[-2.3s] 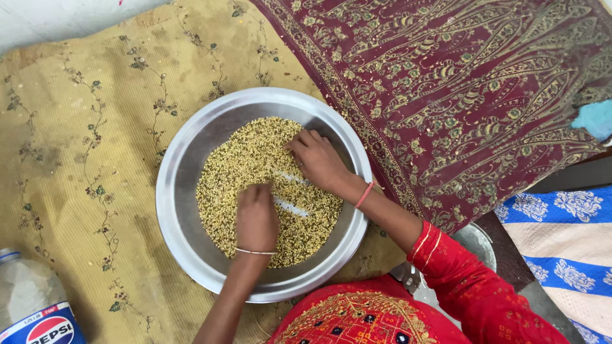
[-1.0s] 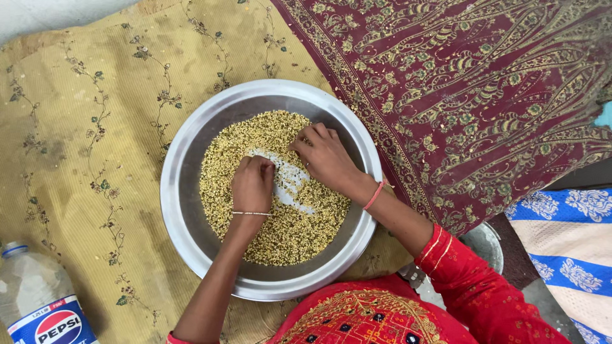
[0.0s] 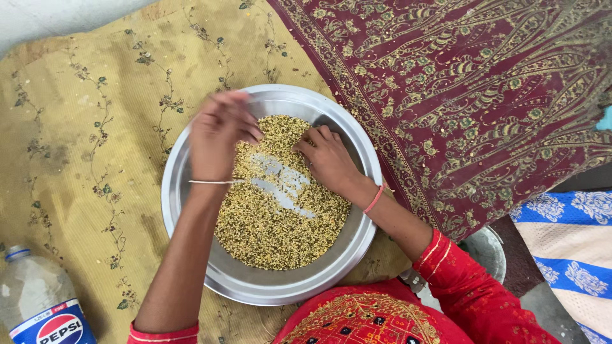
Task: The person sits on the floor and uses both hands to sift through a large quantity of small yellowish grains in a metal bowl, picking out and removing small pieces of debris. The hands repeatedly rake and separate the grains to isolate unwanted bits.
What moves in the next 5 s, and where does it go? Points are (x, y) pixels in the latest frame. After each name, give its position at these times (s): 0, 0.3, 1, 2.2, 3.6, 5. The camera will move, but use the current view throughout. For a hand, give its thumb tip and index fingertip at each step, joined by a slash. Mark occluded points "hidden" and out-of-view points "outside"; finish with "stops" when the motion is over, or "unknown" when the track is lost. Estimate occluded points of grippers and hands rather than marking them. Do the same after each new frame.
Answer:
left hand: (245, 110)/(254, 110) (257, 123)/(263, 123) (252, 158)/(256, 152) (267, 157)/(269, 162) (260, 165)/(269, 160) (301, 152)/(298, 148)
right hand: (312, 161)/(295, 150) (310, 158)/(296, 146) (312, 155)/(297, 139) (295, 159)/(290, 146) (320, 153)/(313, 137) (314, 150)/(313, 144)

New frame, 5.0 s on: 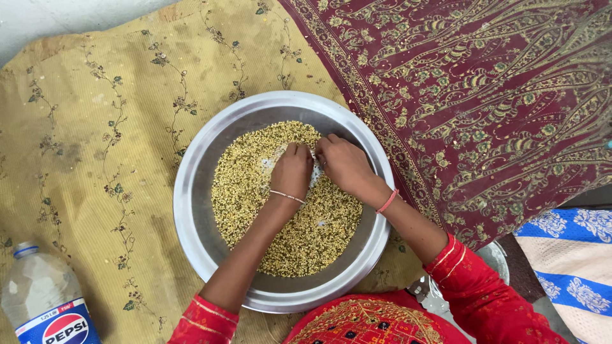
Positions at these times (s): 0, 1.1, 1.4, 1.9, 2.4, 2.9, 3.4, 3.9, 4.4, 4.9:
left hand: (309, 159)/(306, 156) (252, 114)/(252, 102) (259, 123)/(257, 116) (298, 184)/(298, 179) (234, 136)/(240, 127) (281, 197)/(294, 188) (248, 195)/(252, 181) (262, 175)/(264, 175) (282, 158)/(278, 157) (231, 116)/(242, 118)
right hand: (322, 158)/(321, 151) (319, 165)/(314, 158) (317, 157)/(316, 138) (331, 157)/(318, 131) (323, 159)/(313, 138) (327, 166)/(316, 148) (326, 166)/(315, 152) (324, 167)/(314, 154) stops

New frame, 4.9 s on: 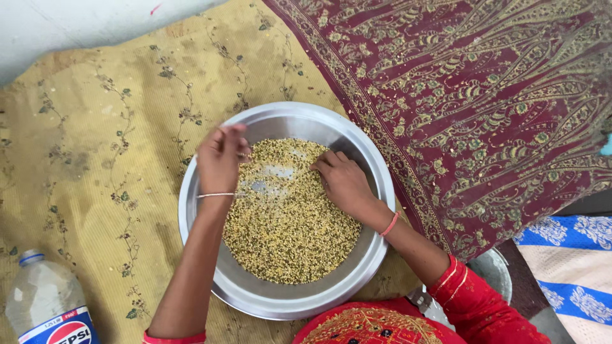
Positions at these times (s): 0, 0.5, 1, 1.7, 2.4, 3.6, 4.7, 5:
left hand: (234, 128)/(244, 130) (302, 204)/(313, 191) (248, 179)/(255, 165) (263, 221)/(240, 212) (277, 211)/(284, 197) (293, 186)/(294, 187) (286, 175)/(294, 188) (290, 180)/(299, 186)
right hand: (321, 177)/(313, 168) (333, 180)/(319, 167) (325, 182)/(311, 167) (317, 200)/(329, 179) (323, 171)/(310, 156) (314, 179)/(303, 169) stops

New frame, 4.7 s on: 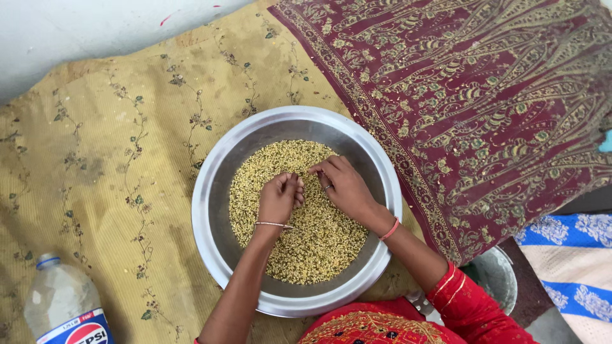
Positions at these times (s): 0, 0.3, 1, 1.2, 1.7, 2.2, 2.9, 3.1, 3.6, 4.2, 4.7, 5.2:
left hand: (297, 175)/(304, 188) (300, 180)/(309, 186) (289, 174)/(295, 176) (273, 172)/(281, 168) (268, 173)/(263, 156) (270, 172)/(267, 157) (277, 169)/(275, 157) (277, 169)/(276, 157) stops
right hand: (324, 178)/(313, 170) (321, 180)/(314, 171) (323, 176)/(315, 166) (323, 173)/(317, 161) (306, 173)/(303, 164) (309, 162)/(312, 162) (310, 170)/(309, 164) (307, 167)/(307, 161) (314, 158)/(321, 161) (324, 163)/(327, 167) (334, 163)/(339, 172) (324, 181)/(327, 176)

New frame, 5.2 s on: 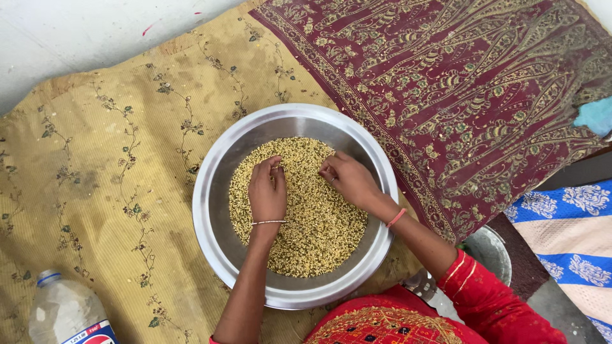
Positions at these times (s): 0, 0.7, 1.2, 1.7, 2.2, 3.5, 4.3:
left hand: (278, 168)/(278, 157) (277, 168)/(276, 157) (276, 168)/(276, 158) (273, 169)/(272, 160) (311, 225)/(315, 211) (301, 189)/(302, 189) (296, 191)/(295, 192)
right hand: (323, 175)/(325, 170) (324, 166)/(335, 176) (329, 157)/(330, 143) (311, 224)/(298, 214) (327, 158)/(319, 147) (318, 192)/(313, 185) (318, 194)/(314, 188)

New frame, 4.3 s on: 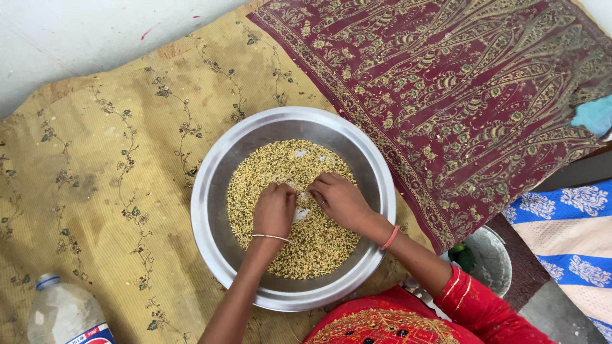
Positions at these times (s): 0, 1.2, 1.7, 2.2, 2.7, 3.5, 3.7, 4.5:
left hand: (293, 193)/(291, 194) (298, 227)/(290, 204) (243, 188)/(242, 181) (328, 253)/(346, 235) (266, 196)/(265, 187) (315, 240)/(323, 230) (284, 216)/(289, 210) (306, 244)/(308, 236)
right hand: (314, 195)/(311, 189) (320, 217)/(311, 189) (324, 175)/(313, 153) (327, 173)/(313, 155) (326, 181)/(315, 160) (327, 183)/(317, 165) (327, 183)/(315, 169) (320, 189)/(308, 180)

